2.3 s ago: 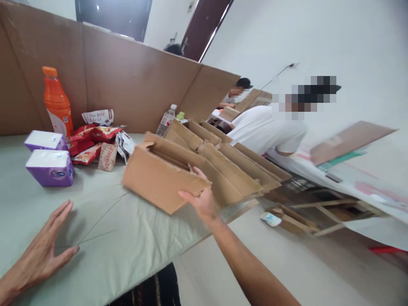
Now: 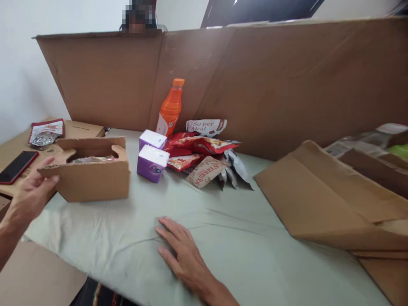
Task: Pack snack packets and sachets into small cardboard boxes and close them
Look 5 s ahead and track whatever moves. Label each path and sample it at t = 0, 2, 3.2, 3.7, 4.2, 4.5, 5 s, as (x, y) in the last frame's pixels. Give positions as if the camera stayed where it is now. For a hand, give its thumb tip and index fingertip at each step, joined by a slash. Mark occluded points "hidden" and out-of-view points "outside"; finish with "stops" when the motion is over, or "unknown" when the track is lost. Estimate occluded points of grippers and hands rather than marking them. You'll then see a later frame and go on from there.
small cardboard box: (91, 172) (175, 223) hidden (171, 213) (176, 217) (180, 208) (182, 208)
red and clear snack bag: (92, 160) (171, 228) (193, 136) stops
left hand: (61, 173)/(60, 162) (139, 245)/(140, 188) unknown
right hand: (163, 244)/(155, 231) (194, 221)/(189, 233) (232, 154)/(228, 150) (225, 241)/(211, 246) (246, 258)/(223, 255) (246, 250)/(225, 254) (242, 250)/(221, 250)

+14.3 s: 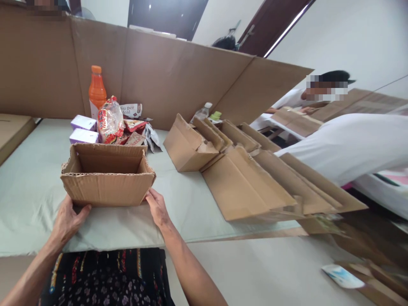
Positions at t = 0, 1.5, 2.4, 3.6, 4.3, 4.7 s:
small cardboard box: (108, 176) (108, 175) (113, 179) (112, 189) (116, 179) (118, 176)
red and clear snack bag: (110, 121) (110, 121) (110, 121) (124, 105) (104, 179) (116, 173)
right hand: (144, 189)/(138, 194) (144, 188)/(142, 198) (154, 150)/(151, 146) (153, 124)/(153, 131) (125, 179)/(122, 182) (130, 157)/(119, 154)

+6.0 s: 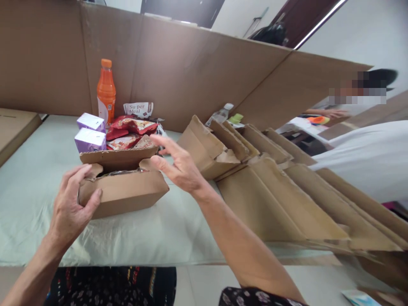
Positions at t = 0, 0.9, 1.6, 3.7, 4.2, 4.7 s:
small cardboard box: (205, 149) (205, 149) (205, 149) (205, 149) (205, 149) (215, 163)
small cardboard box: (122, 184) (115, 187) (189, 222) outside hidden hidden
left hand: (97, 188)/(92, 165) (100, 191)/(106, 180) (169, 218)/(173, 201) outside unknown
right hand: (150, 161)/(144, 149) (146, 210)/(142, 176) (220, 250)/(220, 220) (93, 203)/(87, 200) (145, 150)/(144, 138) (222, 178)/(214, 184)

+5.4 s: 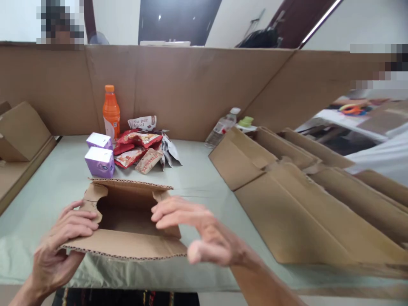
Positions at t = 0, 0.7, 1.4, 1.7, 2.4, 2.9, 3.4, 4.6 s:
small cardboard box: (131, 219) (135, 228) (135, 219) (137, 222) (142, 228) (137, 225) (142, 229) (131, 227)
purple tissue pack: (100, 162) (103, 167) (183, 196) (194, 200) (116, 227) (110, 218) (98, 216) (98, 216)
purple tissue pack: (99, 142) (99, 142) (99, 142) (99, 142) (99, 142) (99, 142) (99, 142) (135, 193)
left hand: (82, 236)/(94, 236) (79, 259)/(86, 256) (101, 271)/(124, 236) unknown
right hand: (181, 244)/(157, 228) (111, 172)/(108, 155) (180, 208)/(182, 180) (200, 208)/(200, 186) (137, 230)/(128, 219) (116, 231)/(109, 210) (99, 202)/(102, 192) (152, 218)/(154, 163)

